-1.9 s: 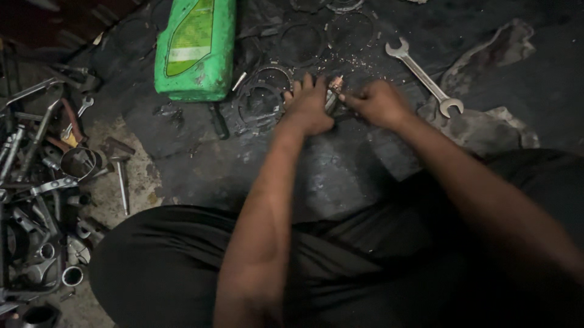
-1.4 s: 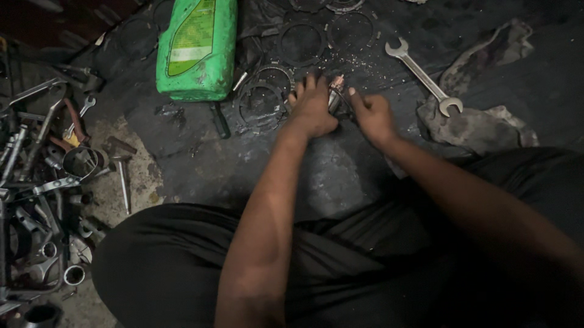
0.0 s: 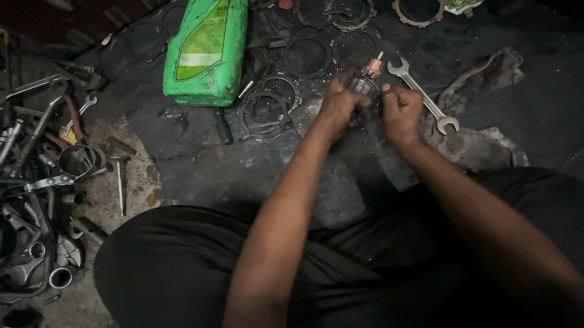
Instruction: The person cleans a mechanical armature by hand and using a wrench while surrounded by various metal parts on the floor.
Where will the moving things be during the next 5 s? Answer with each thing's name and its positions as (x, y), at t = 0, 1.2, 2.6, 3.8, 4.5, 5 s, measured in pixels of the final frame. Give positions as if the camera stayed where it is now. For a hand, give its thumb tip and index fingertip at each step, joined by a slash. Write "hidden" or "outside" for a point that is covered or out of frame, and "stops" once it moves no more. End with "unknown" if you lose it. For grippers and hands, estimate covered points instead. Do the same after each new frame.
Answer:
motor armature with copper commutator: (366, 80) (361, 78) (363, 74) (369, 112) (352, 117) (367, 103)
scissors with dark handles: hidden hidden hidden (410, 109) (403, 90) (406, 77)
thin dark metal blade: (384, 102) (378, 91) (368, 93) hidden hidden hidden
left hand: (365, 101)/(358, 73) (371, 100)/(352, 61) (344, 50)/(349, 75) (369, 95)/(355, 98) (360, 88)/(339, 105) (374, 69)/(349, 98)
right hand: (385, 88)/(391, 111) (378, 84)/(379, 94) (382, 91)/(377, 117) (384, 114)/(402, 120) (371, 106)/(379, 102) (386, 86)/(391, 89)

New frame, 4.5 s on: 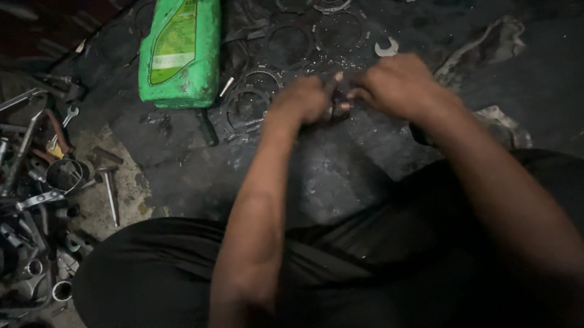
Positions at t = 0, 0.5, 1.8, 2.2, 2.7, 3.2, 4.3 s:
motor armature with copper commutator: (336, 109) (347, 94) (330, 68) (325, 74) (344, 54) (347, 61) (313, 92)
scissors with dark handles: (356, 87) (361, 72) (365, 45) (368, 72) (377, 79) stops
left hand: (340, 78)/(322, 97) (349, 58)/(328, 90) (310, 43)/(311, 74) (307, 64)/(304, 78) (329, 40)/(324, 37) (334, 42)/(328, 42) (294, 70)/(285, 68)
right hand: (353, 97)/(363, 91) (369, 73)/(375, 75) (360, 59)/(369, 51) (365, 85)/(378, 74) (363, 59)/(357, 38) (362, 69)/(351, 47) (415, 87)/(427, 76)

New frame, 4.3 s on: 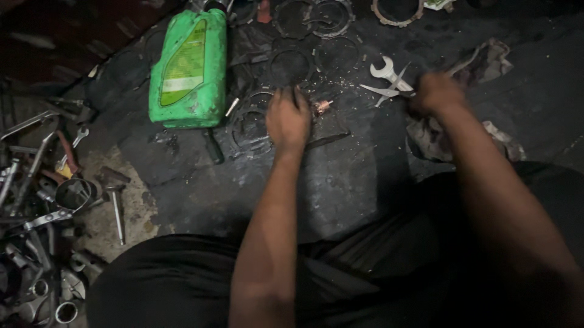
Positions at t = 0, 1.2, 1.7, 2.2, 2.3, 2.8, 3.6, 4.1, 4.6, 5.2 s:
large double open-end wrench: (406, 88) (381, 95) (392, 70) (485, 102) (343, 130) (416, 59) (502, 130) (450, 49) (363, 114) (352, 136)
left hand: (298, 89)/(289, 87) (305, 97)/(291, 96) (312, 103)/(280, 87) (310, 103)/(275, 88) (307, 101)/(274, 85) (299, 103)/(275, 85) (304, 99)/(273, 84) (297, 90)/(279, 85) (304, 126)/(291, 100) (305, 122)/(295, 102)
right hand: (413, 102)/(424, 92) (395, 116)/(393, 94) (407, 74)/(408, 84) (389, 126)/(381, 121) (364, 142)/(364, 141) (405, 94)/(398, 94) (403, 124)/(402, 124) (444, 65)/(443, 79) (373, 119)/(386, 121) (365, 135)/(373, 136)

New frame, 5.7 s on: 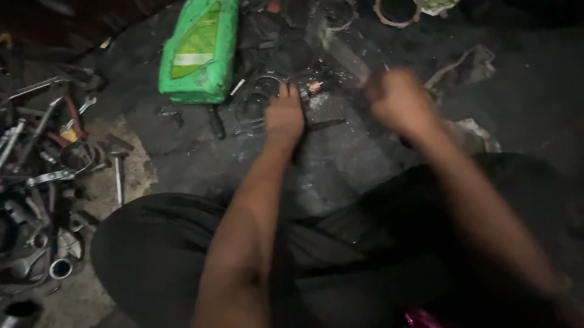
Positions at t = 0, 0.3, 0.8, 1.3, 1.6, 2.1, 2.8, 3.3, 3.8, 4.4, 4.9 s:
motor armature with copper commutator: (308, 90) (308, 94) (313, 92) (309, 85) (306, 86) (312, 88) (309, 84) (300, 91) (299, 81) (306, 88) (317, 89)
large double open-end wrench: (351, 60) (343, 103) (367, 57) (379, 83) (386, 98) (396, 120) (355, 107) (331, 100) (446, 20) (473, 43) (387, 67)
left hand: (295, 101)/(291, 83) (296, 102)/(293, 81) (300, 100)/(294, 80) (296, 98)/(292, 78) (295, 102)/(291, 82) (300, 108)/(294, 79) (296, 100)/(291, 80) (298, 99)/(286, 80) (297, 103)/(283, 78) (294, 105)/(292, 77) (302, 106)/(302, 77)
right hand: (373, 88)/(376, 85) (356, 113)/(360, 112) (379, 84)/(374, 90) (379, 111)/(375, 108) (374, 103)/(373, 96) (349, 130)/(350, 125) (347, 134)/(350, 133) (346, 117)/(347, 122) (390, 85)/(378, 92) (456, 60)/(458, 70) (388, 81)/(393, 91)

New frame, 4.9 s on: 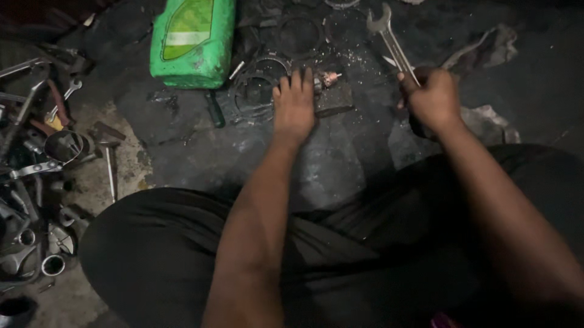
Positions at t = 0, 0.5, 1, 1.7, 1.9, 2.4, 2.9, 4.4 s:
large double open-end wrench: (400, 60) (385, 57) (391, 48) (429, 23) (351, 98) (370, 71) (401, 50) (359, 89)
left hand: (305, 99)/(306, 68) (315, 105)/(309, 61) (313, 91)/(306, 62) (311, 107)/(305, 78) (311, 101)/(303, 67) (309, 97)/(300, 68) (324, 101)/(307, 63) (326, 92)/(303, 63)
right hand: (401, 75)/(404, 87) (388, 74)/(391, 81) (382, 70)/(376, 82) (419, 54)/(405, 68) (354, 113)/(358, 124) (371, 87)/(369, 100) (391, 73)/(388, 76) (371, 101)/(376, 108)

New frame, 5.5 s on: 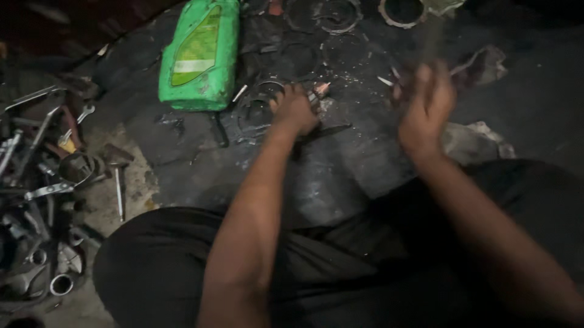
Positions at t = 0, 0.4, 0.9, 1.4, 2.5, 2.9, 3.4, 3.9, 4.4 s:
motor armature with copper commutator: (315, 95) (317, 96) (315, 97) (314, 101) (312, 93) (292, 80) (296, 111) (315, 99) (312, 92)
large double open-end wrench: (429, 55) (442, 65) (345, 119) (390, 66) (349, 109) (476, 55) (418, 68) (407, 57) (387, 44)
left hand: (316, 116)/(295, 85) (320, 112)/(301, 87) (313, 117)/(296, 83) (315, 115)/(299, 87) (307, 106)/(294, 86) (305, 81)/(291, 80) (310, 103)/(279, 103) (317, 116)/(296, 94) (309, 104)/(298, 90)
right hand: (416, 75)/(402, 74) (393, 99)/(383, 105) (353, 120)/(352, 129) (387, 95)/(380, 99) (363, 116)/(356, 120) (451, 69)/(444, 73) (411, 81)/(405, 88) (403, 79)/(396, 89) (396, 79)/(393, 83)

